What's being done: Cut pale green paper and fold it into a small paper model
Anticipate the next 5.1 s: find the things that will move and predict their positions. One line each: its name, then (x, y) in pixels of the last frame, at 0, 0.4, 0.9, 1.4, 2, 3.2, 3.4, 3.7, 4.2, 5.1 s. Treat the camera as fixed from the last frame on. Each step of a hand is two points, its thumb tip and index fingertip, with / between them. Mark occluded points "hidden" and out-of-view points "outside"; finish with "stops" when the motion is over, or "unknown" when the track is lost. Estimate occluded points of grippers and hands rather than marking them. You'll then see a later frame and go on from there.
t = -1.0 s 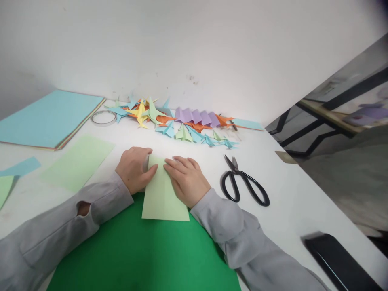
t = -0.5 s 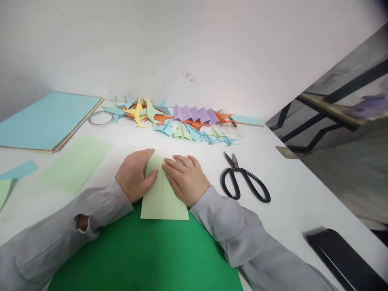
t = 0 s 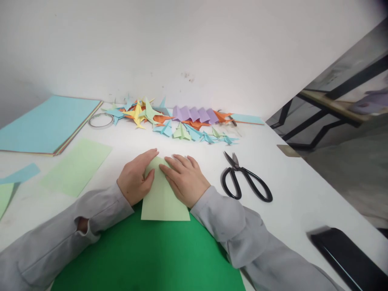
left hand: (152, 168)/(160, 153) (153, 171)/(159, 158) (158, 178)/(166, 168) (161, 179)/(167, 169) (162, 180)/(166, 171) (158, 183)/(163, 173) (158, 184)/(162, 175) stops

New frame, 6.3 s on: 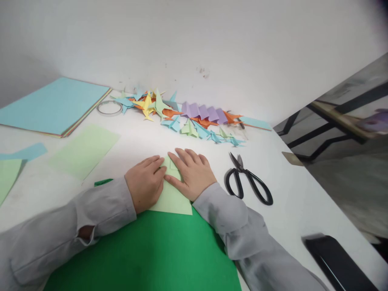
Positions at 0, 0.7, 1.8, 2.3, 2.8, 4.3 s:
pale green paper sheet with folded corners: (170, 187) (170, 187) (171, 188) (168, 188) (166, 186) (172, 206)
left hand: (163, 177)/(167, 168) (164, 178)/(170, 168) (168, 184)/(168, 173) (163, 185)/(160, 171) (154, 166)/(150, 168) (176, 170)/(171, 174)

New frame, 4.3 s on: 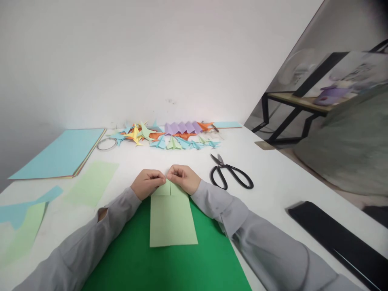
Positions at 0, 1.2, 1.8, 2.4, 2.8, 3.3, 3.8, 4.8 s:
pale green paper sheet with folded corners: (171, 210) (167, 213) (166, 216) (162, 222) (164, 212) (165, 209) (165, 222) (156, 230)
left hand: (167, 181)/(165, 184) (171, 183)/(165, 189) (169, 182)/(166, 188) (167, 185)/(165, 190) (162, 181)/(159, 185) (161, 174)/(161, 181) (172, 188)/(168, 193) unknown
right hand: (165, 177)/(170, 178) (169, 169)/(173, 179) (166, 179)/(170, 181) (167, 184)/(170, 185) (174, 175)/(175, 176) (175, 175)/(176, 175) (165, 184)/(170, 184) (168, 191)/(168, 191)

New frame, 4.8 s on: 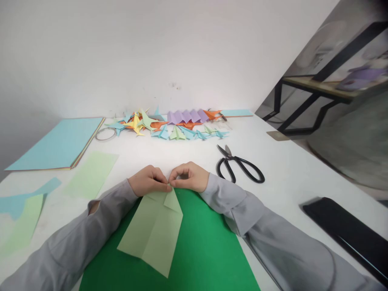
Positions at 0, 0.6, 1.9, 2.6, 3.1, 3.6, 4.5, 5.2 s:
pale green paper sheet with folded corners: (157, 225) (165, 210) (164, 197) (171, 205) (171, 203) (171, 198) (177, 189) (177, 194)
right hand: (170, 184)/(170, 184) (169, 176)/(175, 179) (174, 170)/(178, 178) (166, 177)/(176, 182) (166, 175)/(176, 181) (169, 166)/(173, 172) (175, 153)/(181, 159) (171, 163)/(175, 169)

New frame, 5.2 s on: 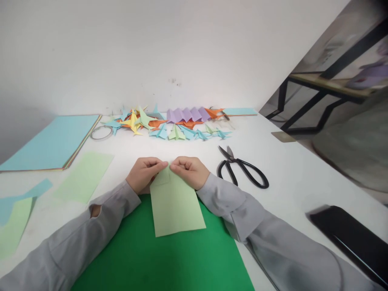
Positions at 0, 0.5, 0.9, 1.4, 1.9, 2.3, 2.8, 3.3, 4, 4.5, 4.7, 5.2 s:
pale green paper sheet with folded corners: (174, 200) (168, 188) (169, 189) (170, 191) (171, 191) (171, 191) (170, 191) stops
left hand: (171, 166)/(166, 172) (158, 154)/(156, 159) (155, 164)/(159, 162) (160, 170)/(165, 170) (160, 179)/(167, 177) (159, 180)/(167, 176) (158, 179)/(167, 177) stops
right hand: (167, 166)/(173, 172) (170, 163)/(175, 168) (175, 166)/(177, 171) (175, 170)/(178, 171) (176, 170)/(178, 171) (176, 171)/(179, 171) (175, 172)/(177, 170) (172, 178)/(165, 174) (173, 185)/(162, 183) (175, 187)/(163, 175) (174, 189)/(164, 175) (172, 191)/(163, 175)

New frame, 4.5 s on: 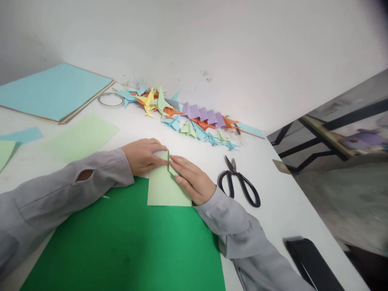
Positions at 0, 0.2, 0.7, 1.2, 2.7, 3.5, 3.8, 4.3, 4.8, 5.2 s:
right hand: (177, 178)/(168, 163) (176, 180)/(168, 163) (173, 181)/(167, 163) (172, 182)/(167, 165) (169, 185)/(166, 166) stops

